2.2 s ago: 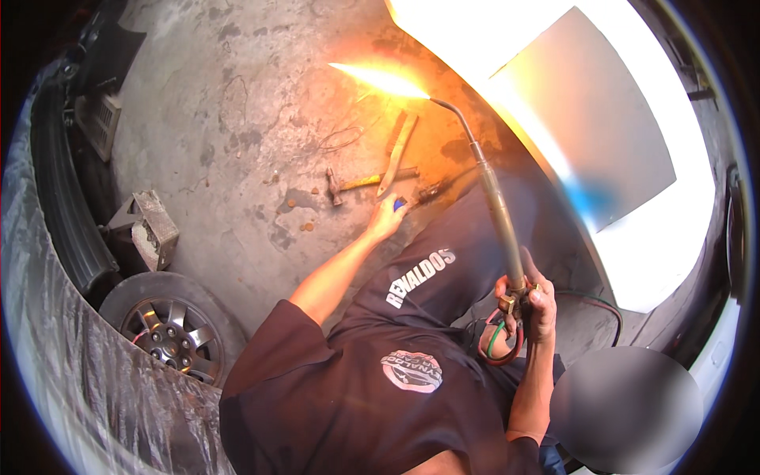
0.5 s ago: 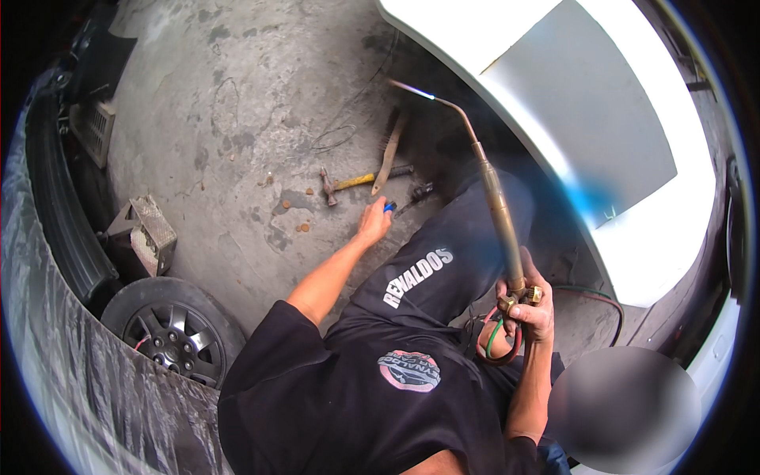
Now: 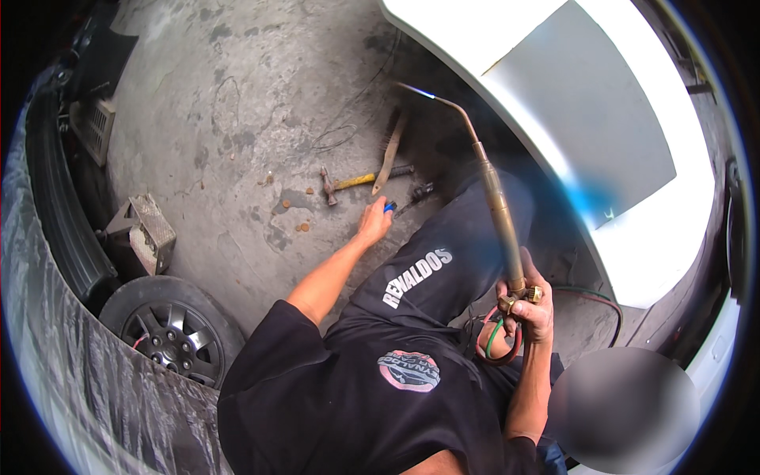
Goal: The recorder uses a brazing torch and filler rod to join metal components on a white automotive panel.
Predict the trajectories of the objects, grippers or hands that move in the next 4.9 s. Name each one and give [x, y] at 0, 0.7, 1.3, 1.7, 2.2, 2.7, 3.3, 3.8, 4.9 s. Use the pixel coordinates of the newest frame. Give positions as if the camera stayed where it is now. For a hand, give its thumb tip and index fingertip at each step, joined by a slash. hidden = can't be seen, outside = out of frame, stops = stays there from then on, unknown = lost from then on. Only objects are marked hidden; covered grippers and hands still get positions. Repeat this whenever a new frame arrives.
brass brazing torch with hoses: [500, 217] [496, 215] [610, 278] [636, 395] [637, 387] [640, 378] [646, 407] [661, 385] [681, 292]
blue lighter: [389, 207] [388, 210] [388, 227] stops
left hand: [389, 211]/[385, 203] [387, 213]/[383, 206] [501, 184]/[519, 173] [630, 174]/[651, 161] [607, 166]/[627, 152] [607, 175]/[625, 154] [607, 172]/[626, 153] [610, 173]/[629, 151] [588, 154]/[606, 117]
right hand: [516, 308]/[517, 247] [533, 305]/[515, 249] [577, 394]/[597, 325] [592, 454]/[622, 401] [586, 457]/[615, 406] [584, 448]/[612, 404] [592, 457]/[621, 419] [605, 449]/[636, 398] [651, 353]/[664, 304]

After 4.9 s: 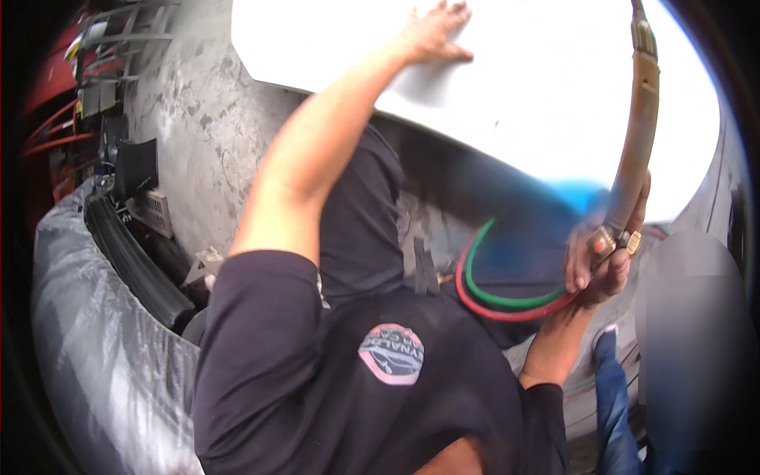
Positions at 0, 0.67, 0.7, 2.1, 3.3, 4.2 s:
brass brazing torch with hoses: [640, 125] [650, 114] [657, 113] [642, 146] [610, 120] [592, 69]
yellow-handled hammer: [317, 193] [317, 193] [317, 193] [355, 63] [475, 15] [427, 30]
left hand: [463, 57]/[459, 9] [499, 42]/[496, 4] [500, 43]/[498, 6] [367, 83]/[363, 56] [480, 32]/[467, 13] [319, 146]/[308, 139]
right hand: [621, 257]/[634, 165] [620, 242]/[630, 174] [631, 238]/[641, 168] [559, 302]/[632, 202] [548, 256]/[608, 173] [569, 203]/[606, 128]

